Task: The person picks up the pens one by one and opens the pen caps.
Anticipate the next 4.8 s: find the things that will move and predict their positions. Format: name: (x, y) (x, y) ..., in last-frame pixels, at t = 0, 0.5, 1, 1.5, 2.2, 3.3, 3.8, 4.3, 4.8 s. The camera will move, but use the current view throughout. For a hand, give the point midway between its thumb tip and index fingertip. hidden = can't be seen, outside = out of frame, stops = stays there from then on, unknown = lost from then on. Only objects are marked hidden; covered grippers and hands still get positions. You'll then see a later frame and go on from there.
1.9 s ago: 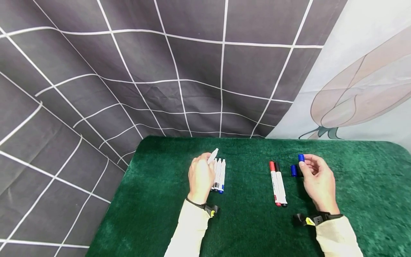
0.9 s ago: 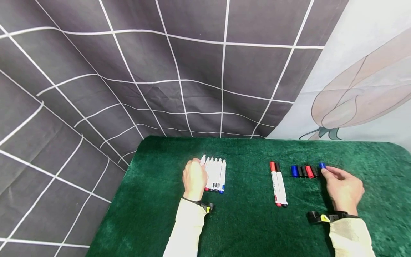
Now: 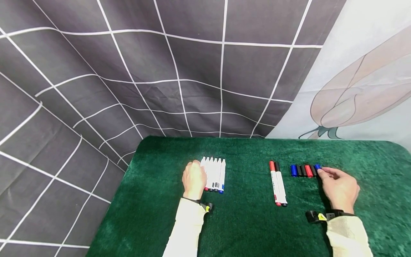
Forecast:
white marker with blue end: (202, 163) (202, 164) (202, 163) (201, 167) (200, 174) stops
white marker with red end: (275, 184) (275, 184) (275, 184) (275, 184) (275, 184) (275, 184) (269, 183) (264, 181) (261, 181)
left hand: (203, 168) (202, 168) (202, 168) (215, 159) (250, 173) (280, 208) (275, 203) (264, 196) (254, 193)
right hand: (328, 170) (328, 170) (328, 170) (330, 166) (311, 163) (285, 165) stops

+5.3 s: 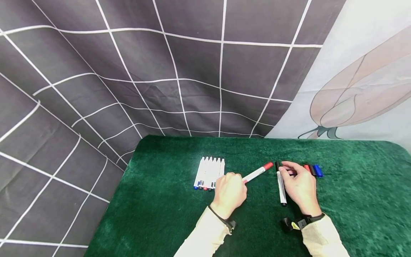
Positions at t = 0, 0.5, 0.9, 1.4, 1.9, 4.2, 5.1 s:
white marker with red end: (254, 175) (251, 169) (250, 172) (245, 173) (251, 177) (246, 177) (239, 171)
red marker cap: (268, 166) (269, 160) (269, 172) (261, 175) (259, 177) hidden (276, 169)
left hand: (244, 185) (239, 177) (236, 174) (244, 172) (257, 178) (249, 182) (245, 174)
right hand: (285, 165) (283, 161) (274, 168) (265, 174) (262, 176) unknown

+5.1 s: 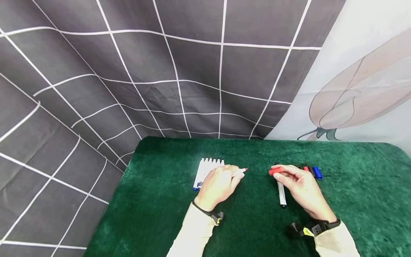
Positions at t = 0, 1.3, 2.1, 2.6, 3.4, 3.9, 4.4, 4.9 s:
white marker with red end: (238, 172) (220, 165) (200, 160) (196, 162) (195, 163) (196, 163) (194, 172) (194, 172)
red marker cap: (275, 171) (284, 166) (317, 164) (323, 167) (322, 169) (321, 170) (321, 170) hidden
left hand: (244, 175) (222, 164) (203, 161) (198, 165) (198, 164) (199, 164) (201, 162) (218, 162)
right hand: (276, 172) (289, 164) (324, 166) (333, 169) (334, 172) (333, 172) (334, 171) (327, 168)

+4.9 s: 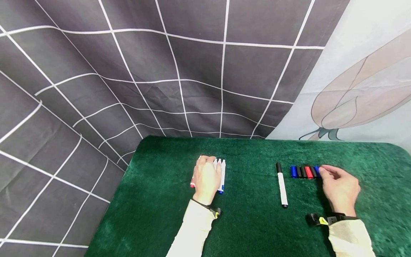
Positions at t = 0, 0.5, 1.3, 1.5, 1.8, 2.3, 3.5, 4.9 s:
white marker with black end: (282, 186) (282, 186) (282, 186) (279, 184) (275, 180) (268, 184) (260, 174) (257, 181)
black marker cap: (279, 168) (279, 168) (279, 168) (277, 166) (276, 165) (281, 174) (278, 173) (263, 181)
left hand: (220, 161) (259, 181) (286, 215) (285, 214) (278, 209) (258, 195) (246, 176) (262, 181)
right hand: (329, 168) (316, 163) (306, 163) (305, 163) (304, 163) (301, 164) (284, 170) (268, 181)

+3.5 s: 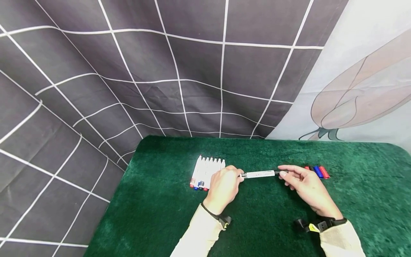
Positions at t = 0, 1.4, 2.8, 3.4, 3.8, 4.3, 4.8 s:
white marker with black end: (260, 174) (256, 181) (255, 183) (254, 184) stops
black marker cap: (278, 173) (263, 181) stops
left hand: (245, 176) (261, 181) (258, 188) stops
right hand: (284, 170) (267, 181) (263, 181) stops

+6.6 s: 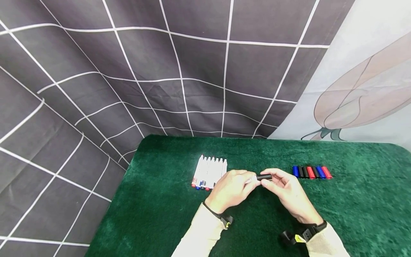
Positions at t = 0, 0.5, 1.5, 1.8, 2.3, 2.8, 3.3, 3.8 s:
white marker with black end: (250, 180) (249, 174) (208, 150) (199, 154) (195, 158) stops
black marker cap: (264, 177) (273, 170) (306, 162) (315, 164) (327, 167) (331, 169) stops
left hand: (259, 186) (256, 176) (210, 151) (199, 155) (196, 159) (195, 161) stops
right hand: (265, 178) (274, 171) (312, 164) (322, 166) (339, 170) (344, 172) stops

